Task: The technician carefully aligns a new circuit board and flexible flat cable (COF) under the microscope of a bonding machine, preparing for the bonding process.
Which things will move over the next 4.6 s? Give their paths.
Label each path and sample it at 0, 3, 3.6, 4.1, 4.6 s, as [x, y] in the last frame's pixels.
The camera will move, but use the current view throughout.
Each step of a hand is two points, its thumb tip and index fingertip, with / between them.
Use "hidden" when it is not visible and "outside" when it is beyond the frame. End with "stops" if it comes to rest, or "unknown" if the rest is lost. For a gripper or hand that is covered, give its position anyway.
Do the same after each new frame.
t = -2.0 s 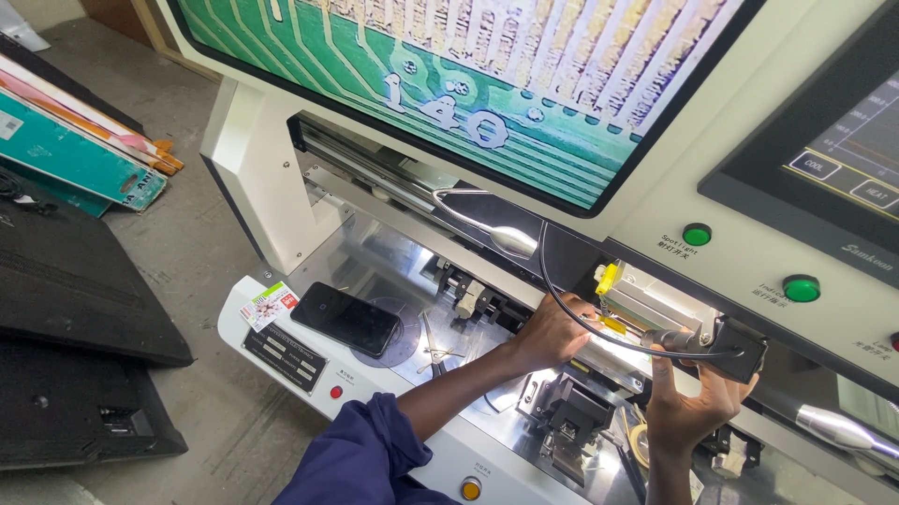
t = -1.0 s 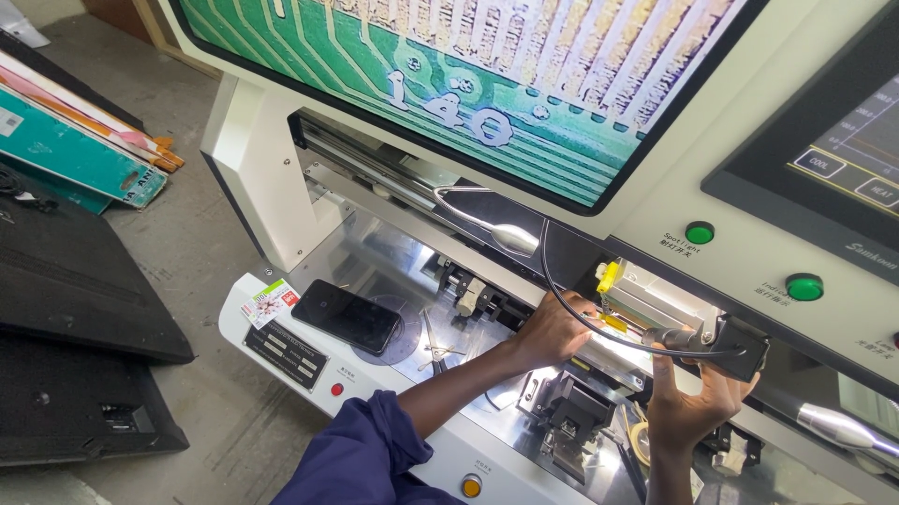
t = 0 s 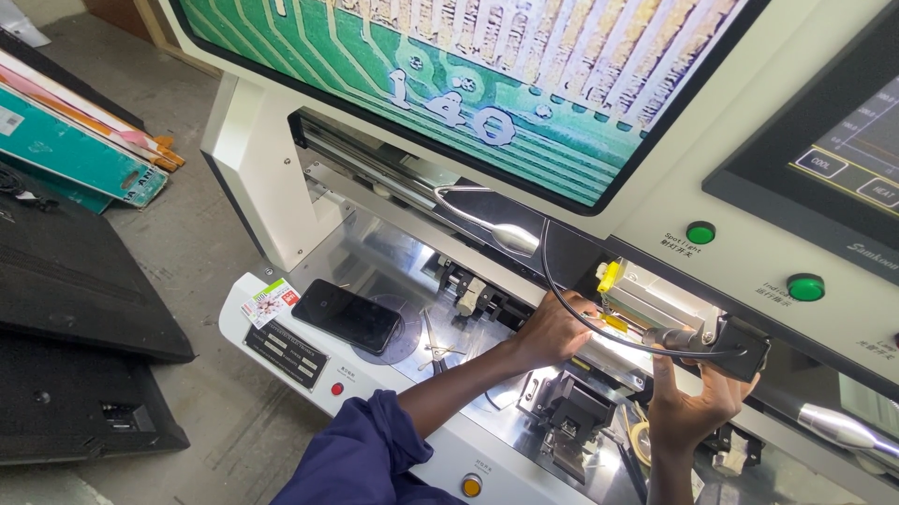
green circuit board: [610, 338] [601, 370] [604, 372] [599, 372] [608, 371]
black microscope camera: [723, 346] [728, 433] stops
left hand: [588, 332]/[598, 326] [582, 359]/[600, 349] stops
right hand: [665, 346]/[677, 346] [613, 389]/[608, 392] [621, 395]/[622, 376] [640, 409]/[623, 384] [629, 386]/[626, 375]

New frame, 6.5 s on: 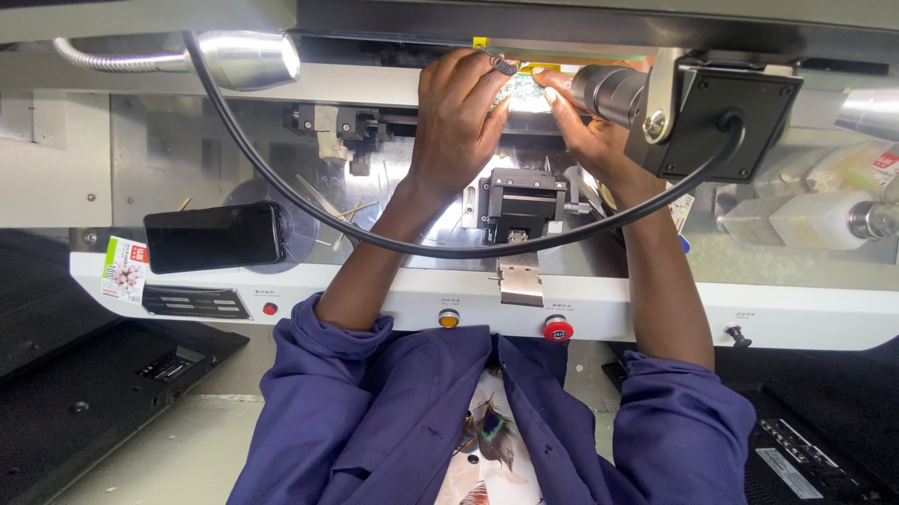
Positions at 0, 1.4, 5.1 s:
green circuit board: [525, 93] [531, 70] [534, 98]
left hand: [503, 104]/[504, 81] [512, 75]/[526, 48] [504, 105]/[514, 75]
right hand: [553, 95]/[540, 80] [545, 73]/[542, 59] [584, 105]/[580, 90]

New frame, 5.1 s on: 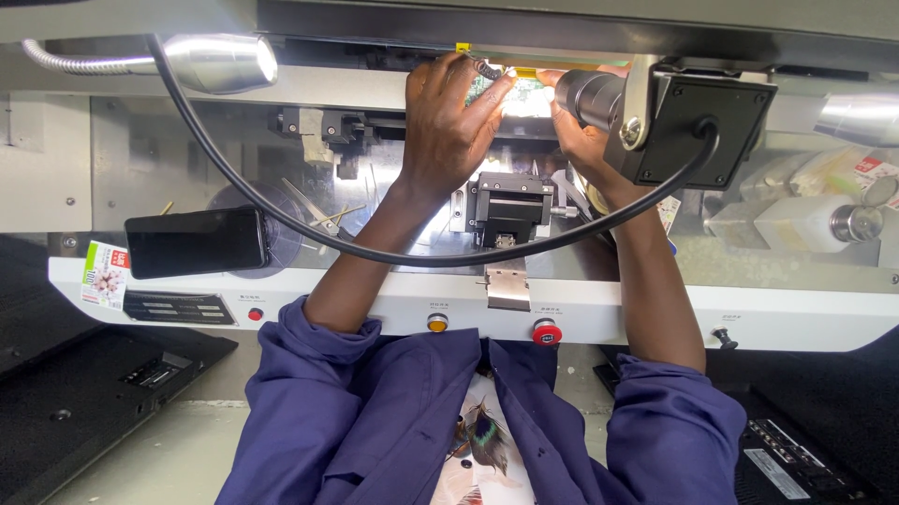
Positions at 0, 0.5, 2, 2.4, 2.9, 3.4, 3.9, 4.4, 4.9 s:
left hand: [495, 105]/[505, 75] [496, 104]/[505, 74] [497, 106]/[506, 75] [490, 98]/[484, 87] [489, 98]/[485, 86] [490, 100]/[490, 81] [489, 99]/[504, 77] [488, 102]/[506, 75] [491, 96]/[506, 68]
right hand: [575, 107]/[571, 91] [588, 111]/[551, 104] [539, 100]/[523, 87] [536, 102]/[522, 86] [536, 105]/[526, 87] [537, 109]/[525, 84] [542, 100]/[527, 80] [558, 97]/[573, 75] [568, 90]/[561, 79]

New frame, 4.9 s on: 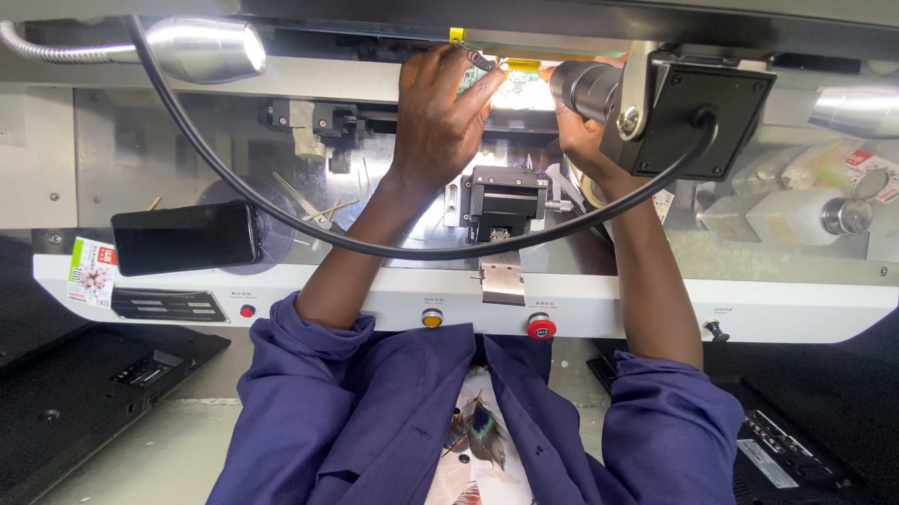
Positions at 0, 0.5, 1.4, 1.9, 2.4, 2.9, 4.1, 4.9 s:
green circuit board: [523, 91] [525, 82] [528, 58] [528, 58] [528, 58] [528, 58] [525, 93] [523, 109]
black microscope camera: [678, 114] [678, 114] [678, 114] [714, 14] [721, 25] [721, 30] [682, 148] [682, 148]
left hand: [484, 92]/[499, 63] [482, 84]/[501, 55] [433, 228]/[417, 254] [441, 221]/[420, 247] [445, 225]/[425, 251] [446, 226]/[426, 252] [486, 125]/[505, 102] [492, 119]/[511, 87]
right hand: [561, 86]/[554, 74] [616, 157]/[613, 144] [666, 55]/[640, 35] [644, 52]/[658, 41] [637, 35]/[649, 40] [641, 29]/[664, 3] [593, 105]/[601, 136] [582, 126]/[593, 105]

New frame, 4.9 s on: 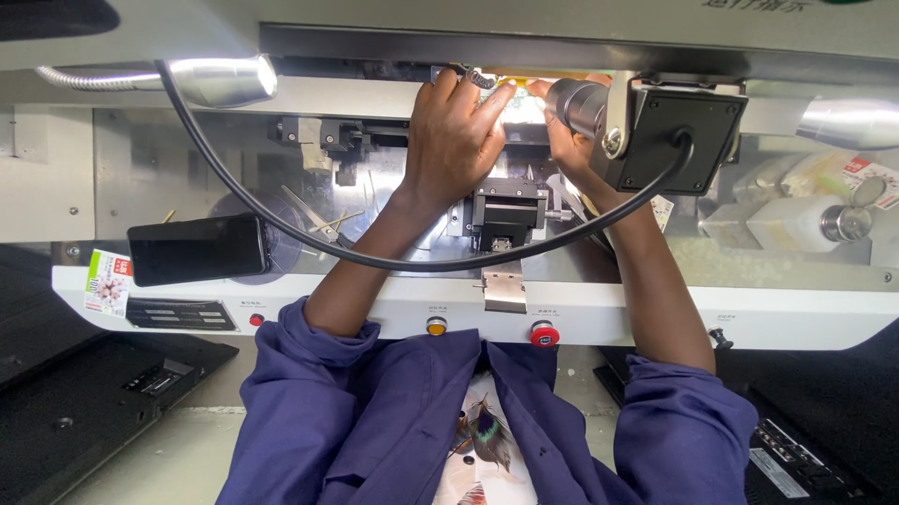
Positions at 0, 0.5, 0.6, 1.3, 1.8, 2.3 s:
green circuit board: [521, 105] [524, 103] [523, 101] [532, 95] [535, 65] [561, 31]
left hand: [489, 115]/[507, 81] [494, 113]/[510, 78] [495, 112]/[510, 77] [498, 104]/[515, 71] [490, 87]/[510, 56] [481, 219]/[463, 241]
right hand: [582, 124]/[593, 102] [575, 110]/[573, 100] [573, 111]/[568, 104] [603, 103]/[601, 85] [600, 61]/[597, 59] [656, 24]/[664, 55]

